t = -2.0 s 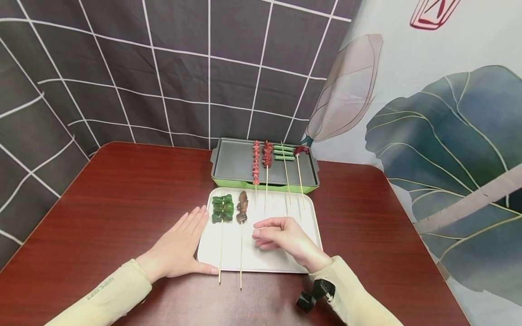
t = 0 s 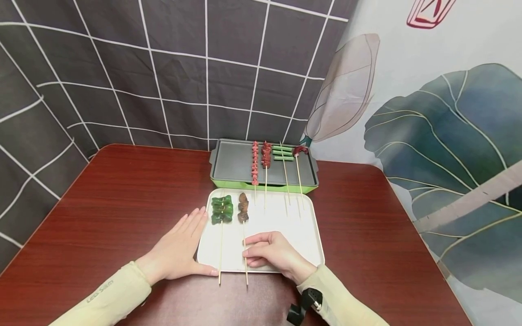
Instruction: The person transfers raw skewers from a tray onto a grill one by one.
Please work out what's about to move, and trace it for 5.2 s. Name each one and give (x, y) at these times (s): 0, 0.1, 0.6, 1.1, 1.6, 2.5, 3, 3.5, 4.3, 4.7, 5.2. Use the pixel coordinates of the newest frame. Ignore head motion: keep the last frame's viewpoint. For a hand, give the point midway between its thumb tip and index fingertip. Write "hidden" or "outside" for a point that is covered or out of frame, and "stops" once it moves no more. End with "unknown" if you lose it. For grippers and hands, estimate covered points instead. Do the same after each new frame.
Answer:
brown meat skewer: (243, 218) (243, 218) (245, 218) (240, 213) (239, 196) (243, 161) (243, 154) (243, 157) (242, 159) stops
right hand: (246, 251) (246, 251) (250, 252) (249, 251) (249, 239) (247, 191) (244, 176) (245, 174) (245, 176) (247, 176) (247, 188)

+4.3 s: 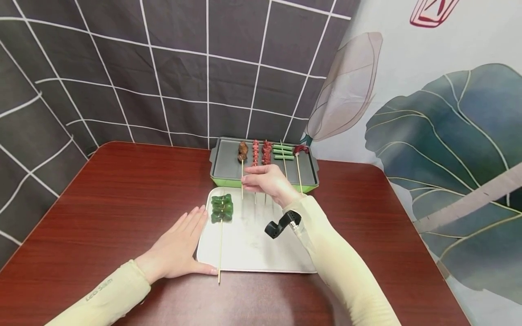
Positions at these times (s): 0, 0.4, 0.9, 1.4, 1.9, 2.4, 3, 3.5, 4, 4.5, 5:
right hand: (246, 175) (247, 175) (248, 187) (245, 204) (240, 219) (232, 234) (222, 246) (222, 246) (224, 245) (227, 246) (228, 247)

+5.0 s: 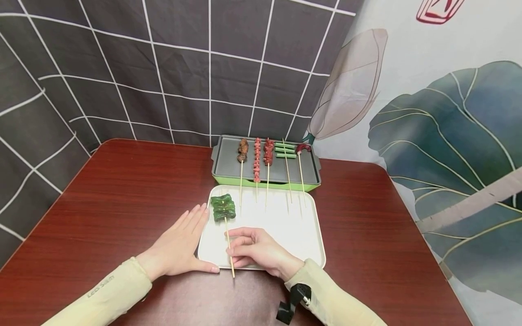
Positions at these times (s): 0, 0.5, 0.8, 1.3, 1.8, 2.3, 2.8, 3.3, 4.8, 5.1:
green pepper skewer: (224, 216) (223, 215) (222, 214) (223, 212) (222, 209) (225, 199) (230, 186) (235, 166) (230, 153) (229, 153)
right hand: (229, 246) (229, 247) (229, 246) (230, 245) (231, 243) (235, 236) (239, 221) (240, 197) (228, 170) (228, 172)

